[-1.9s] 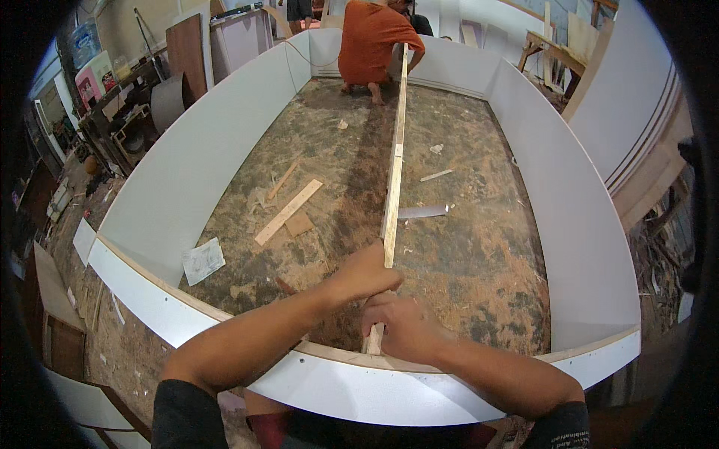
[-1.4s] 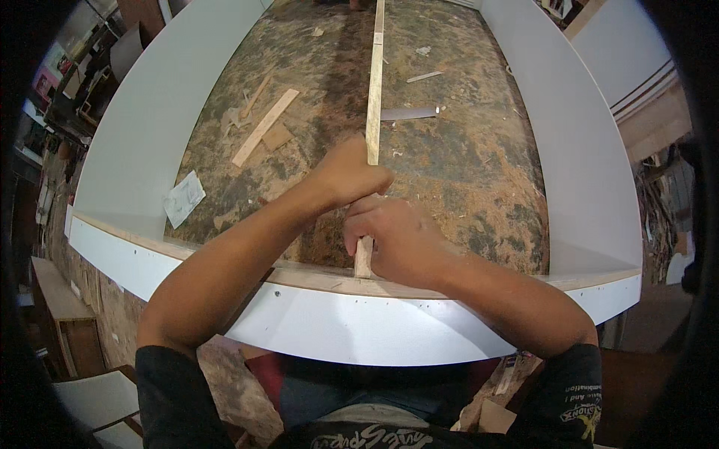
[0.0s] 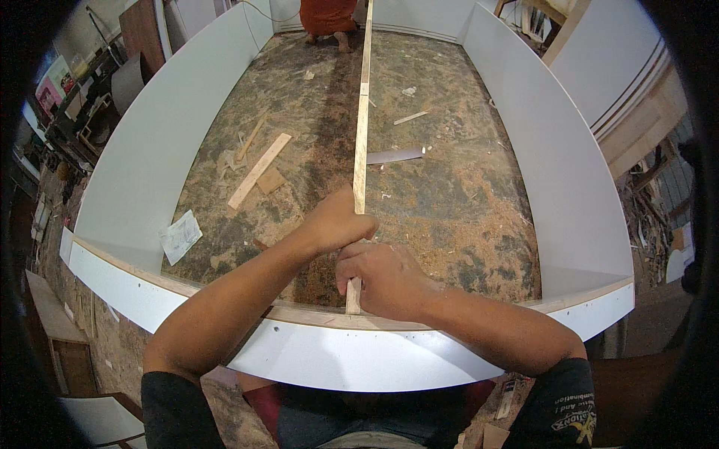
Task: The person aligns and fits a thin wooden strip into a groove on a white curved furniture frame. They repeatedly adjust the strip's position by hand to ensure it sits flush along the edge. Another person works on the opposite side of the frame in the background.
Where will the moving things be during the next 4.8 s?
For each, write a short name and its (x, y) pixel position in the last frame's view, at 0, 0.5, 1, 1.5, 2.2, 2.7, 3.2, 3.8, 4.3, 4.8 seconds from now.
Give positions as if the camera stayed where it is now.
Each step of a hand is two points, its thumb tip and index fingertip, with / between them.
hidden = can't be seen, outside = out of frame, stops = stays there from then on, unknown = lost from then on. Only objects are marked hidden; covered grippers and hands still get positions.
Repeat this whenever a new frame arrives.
long white divider panel with wooden edge: (362, 140) (360, 149) (361, 161) stops
right hand: (354, 286)/(349, 288) (353, 286)/(348, 289) (370, 287)/(351, 290) (354, 287)/(351, 291) stops

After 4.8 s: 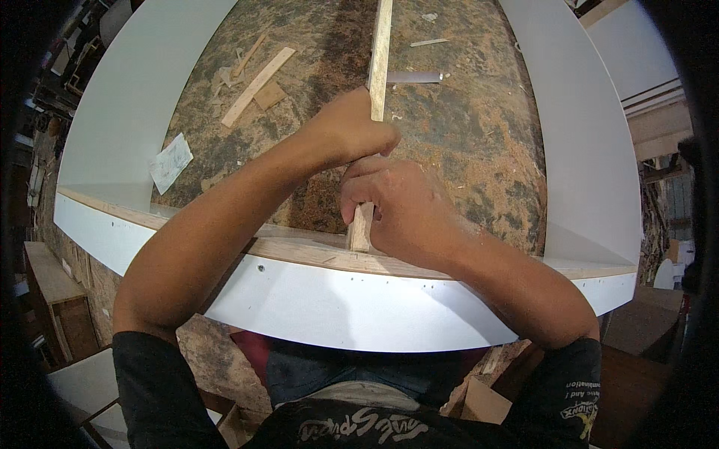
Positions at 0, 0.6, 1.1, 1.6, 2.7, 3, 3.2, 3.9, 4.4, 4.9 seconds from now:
long white divider panel with wooden edge: (380, 63) (381, 61) (395, 54) (399, 47) (382, 51) (381, 67) (377, 72) (377, 86) stops
left hand: (384, 142)/(378, 137) (388, 121)/(379, 120) (458, 211)/(464, 174) (485, 249)/(462, 182) (381, 123)/(339, 133) (383, 141)/(354, 153) (381, 142)/(356, 147) (367, 146)/(366, 134) (365, 150)/(361, 141) (368, 145)/(363, 135)
right hand: (359, 214)/(356, 219) (368, 217)/(353, 215) (330, 202)/(308, 172) (332, 222)/(304, 187) (359, 209)/(346, 212) (358, 216)/(354, 217) stops

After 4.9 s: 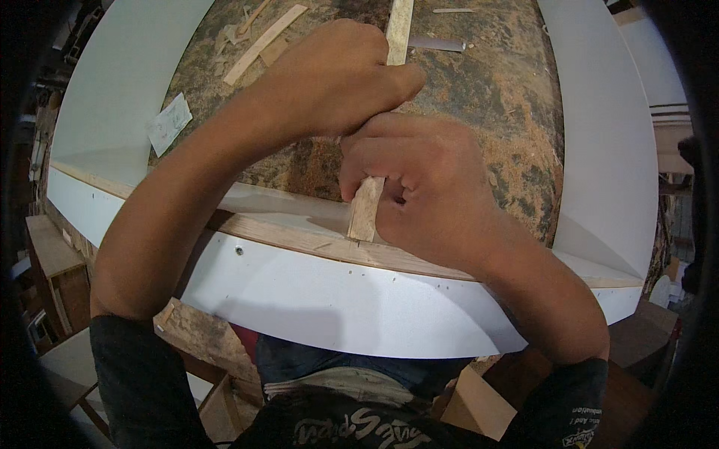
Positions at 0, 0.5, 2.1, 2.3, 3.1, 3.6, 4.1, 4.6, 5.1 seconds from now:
long white divider panel with wooden edge: (399, 37) (396, 40) (398, 52) (397, 40) (393, 58) (379, 72) (369, 72) (390, 41) (395, 39)
left hand: (382, 105)/(376, 93) (386, 102)/(378, 92) (398, 138)/(366, 146) (392, 135)/(363, 141) (397, 131)/(366, 144) (373, 126)/(339, 143) (366, 121)/(331, 142) (389, 124)/(358, 140) (392, 134)/(366, 141)
right hand: (362, 189)/(357, 191) (388, 180)/(357, 182) (353, 205)/(348, 191) (347, 208)/(347, 187) (362, 200)/(349, 192) (482, 71)/(478, 57) (388, 100)/(394, 98) (395, 226)/(331, 215) (383, 205)/(359, 194)

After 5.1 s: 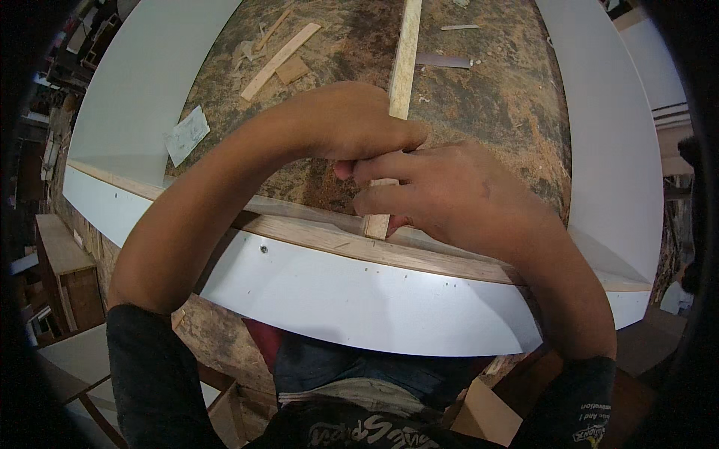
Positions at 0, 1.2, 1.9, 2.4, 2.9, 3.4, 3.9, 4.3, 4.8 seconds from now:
long white divider panel with wooden edge: (404, 62) (404, 63) (408, 38) (409, 44) (406, 127) (397, 128) (399, 139) stops
left hand: (403, 149)/(379, 155) (402, 118)/(386, 95) (420, 90)/(429, 47) (388, 129)/(406, 84) (393, 139)/(409, 95) (388, 143)/(401, 100) (409, 131)/(412, 93) (421, 110)/(416, 85) (420, 107)/(420, 86)
right hand: (394, 214)/(373, 204) (389, 204)/(371, 198) (388, 208)/(367, 199) (416, 235)/(367, 199) (403, 205)/(365, 198) (393, 206)/(375, 201) (393, 206)/(386, 205) (386, 218)/(381, 212) (390, 223)/(382, 211)

